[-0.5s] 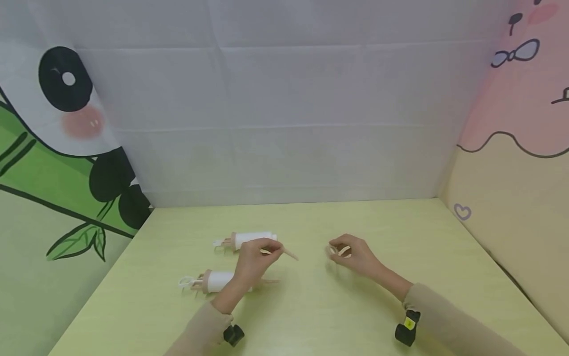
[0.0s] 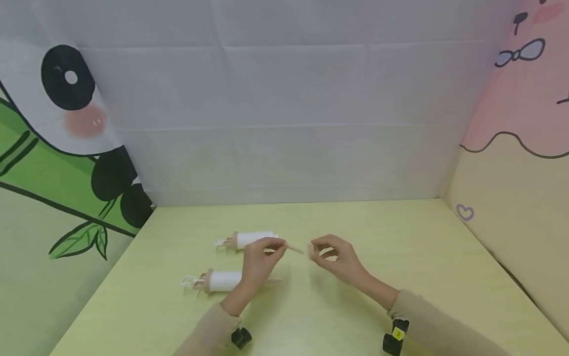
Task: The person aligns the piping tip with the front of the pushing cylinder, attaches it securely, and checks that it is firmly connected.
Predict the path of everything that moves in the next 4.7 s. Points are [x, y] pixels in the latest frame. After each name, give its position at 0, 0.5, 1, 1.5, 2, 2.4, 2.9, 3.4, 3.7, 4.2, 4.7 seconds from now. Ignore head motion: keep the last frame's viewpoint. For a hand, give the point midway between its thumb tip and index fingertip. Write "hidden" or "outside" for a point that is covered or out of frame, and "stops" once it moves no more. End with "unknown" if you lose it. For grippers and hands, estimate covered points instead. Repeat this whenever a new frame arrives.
long thin beige piping tip: [294, 248] [295, 241] [303, 235] [310, 234] [310, 235] [311, 237] [310, 235] [317, 231] stops
small beige screw collar: [312, 250] [303, 243] [306, 233] [303, 231] [302, 231] [303, 234] [302, 232] [308, 227] stops
left hand: [279, 244] [282, 238] [288, 233] [293, 233] [292, 232] [293, 233] [291, 234] [267, 221] [246, 216] [238, 230] [235, 239]
right hand: [303, 249] [297, 244] [298, 233] [295, 232] [294, 231] [294, 232] [294, 232] [301, 226] stops

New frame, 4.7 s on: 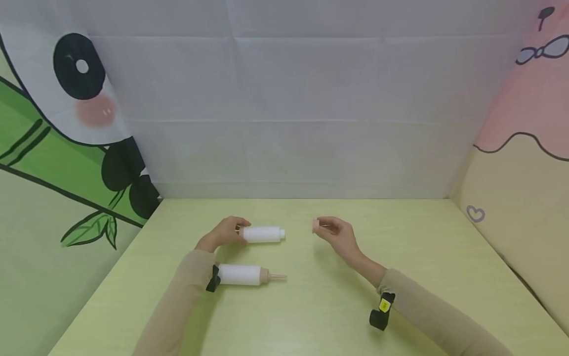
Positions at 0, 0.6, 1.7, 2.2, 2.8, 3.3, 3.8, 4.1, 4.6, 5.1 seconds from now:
long thin beige piping tip: [325, 228] [328, 230] [337, 236] [336, 243] [338, 241] [336, 250] [338, 244] stops
small beige screw collar: [316, 225] [319, 228] [328, 236] [325, 242] [326, 240] [324, 248] [326, 243] stops
white piping cylinder with plunger: [261, 234] [264, 230] [293, 238] [297, 242] [299, 241] [296, 245] [298, 240] stops
left hand: [242, 234] [245, 233] [272, 239] [276, 243] stops
right hand: [307, 224] [310, 226] [320, 234] [318, 241] [318, 240] [317, 248] [319, 243] stops

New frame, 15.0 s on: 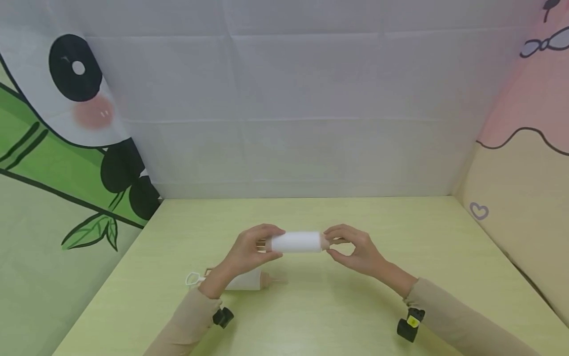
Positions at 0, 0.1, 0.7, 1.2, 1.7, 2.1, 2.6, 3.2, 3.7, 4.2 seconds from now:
long thin beige piping tip: [338, 241] [338, 241] [337, 238] [338, 240] [340, 241] [339, 242] [327, 243] [295, 231] [285, 239] [280, 241]
small beige screw collar: [325, 241] [325, 241] [324, 238] [325, 240] [326, 241] [326, 242] [313, 242] [283, 230] [275, 239] [270, 240]
white piping cylinder with plunger: [295, 241] [295, 241] [294, 239] [295, 241] [297, 242] [297, 243] [286, 242] [258, 231] [251, 238] [246, 240]
left hand: [275, 244] [275, 244] [275, 243] [276, 244] [277, 245] [276, 245] [264, 242] [239, 233] [233, 238] [229, 240]

